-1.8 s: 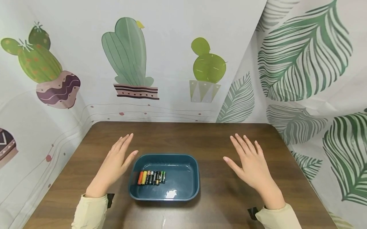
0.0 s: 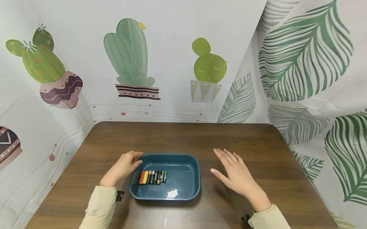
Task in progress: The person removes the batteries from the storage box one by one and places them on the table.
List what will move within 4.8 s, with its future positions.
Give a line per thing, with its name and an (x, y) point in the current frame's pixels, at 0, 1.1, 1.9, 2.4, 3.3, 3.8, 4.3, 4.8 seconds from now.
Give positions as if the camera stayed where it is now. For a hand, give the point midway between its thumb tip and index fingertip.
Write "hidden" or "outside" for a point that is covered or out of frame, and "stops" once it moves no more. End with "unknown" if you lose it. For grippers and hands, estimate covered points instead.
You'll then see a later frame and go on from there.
right hand: (214, 161) (200, 160) (175, 157) (165, 161) (161, 170) (160, 175) (160, 176) (162, 178)

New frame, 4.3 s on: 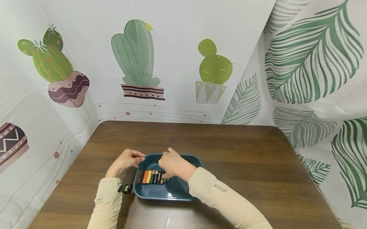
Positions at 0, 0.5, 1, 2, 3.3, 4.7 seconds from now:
green and black battery: (168, 180) hidden hidden hidden (175, 170) (204, 159)
right hand: (164, 176) (166, 178) (167, 179) (167, 179) (174, 172) (205, 162)

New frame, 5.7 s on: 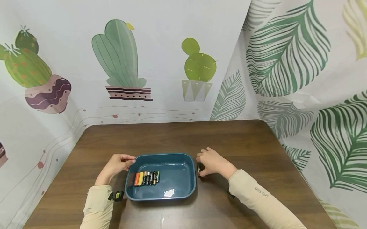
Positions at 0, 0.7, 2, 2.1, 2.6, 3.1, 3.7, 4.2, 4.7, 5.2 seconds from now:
right hand: (200, 170) (199, 171) (200, 172) (200, 172) (200, 160) (188, 153) (168, 153) (159, 161) (156, 172) (157, 176)

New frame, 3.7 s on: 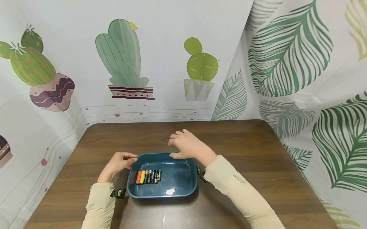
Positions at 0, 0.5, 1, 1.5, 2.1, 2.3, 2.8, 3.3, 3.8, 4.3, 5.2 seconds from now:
green and black battery: (160, 175) (160, 175) (160, 175) hidden hidden hidden hidden (157, 170) (158, 160) (168, 156) (191, 155)
right hand: (170, 152) (160, 160) (158, 170) (158, 174) (158, 177) (157, 177) (158, 177) (154, 172) (157, 161) (167, 156) (192, 156)

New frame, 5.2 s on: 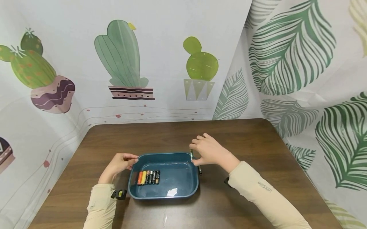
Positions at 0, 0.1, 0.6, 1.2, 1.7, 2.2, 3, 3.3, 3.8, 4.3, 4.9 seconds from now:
green and black battery: (192, 155) (194, 156) (202, 162) (202, 168) stops
right hand: (193, 157) (196, 157) (204, 162) (205, 170) (205, 171) (205, 171) (199, 158) (191, 154) (178, 152) (164, 155) (155, 165)

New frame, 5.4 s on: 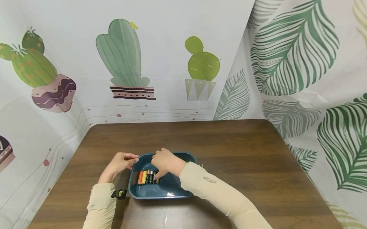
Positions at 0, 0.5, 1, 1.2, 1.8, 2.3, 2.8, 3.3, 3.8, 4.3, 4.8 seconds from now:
black and copper battery: (158, 179) hidden hidden hidden hidden hidden (162, 169) (170, 162) (176, 159) (183, 156) (191, 155)
right hand: (155, 174) (157, 177) (157, 179) (156, 179) (157, 180) (159, 179) (161, 172) (168, 163) (174, 161) (183, 157) (192, 157)

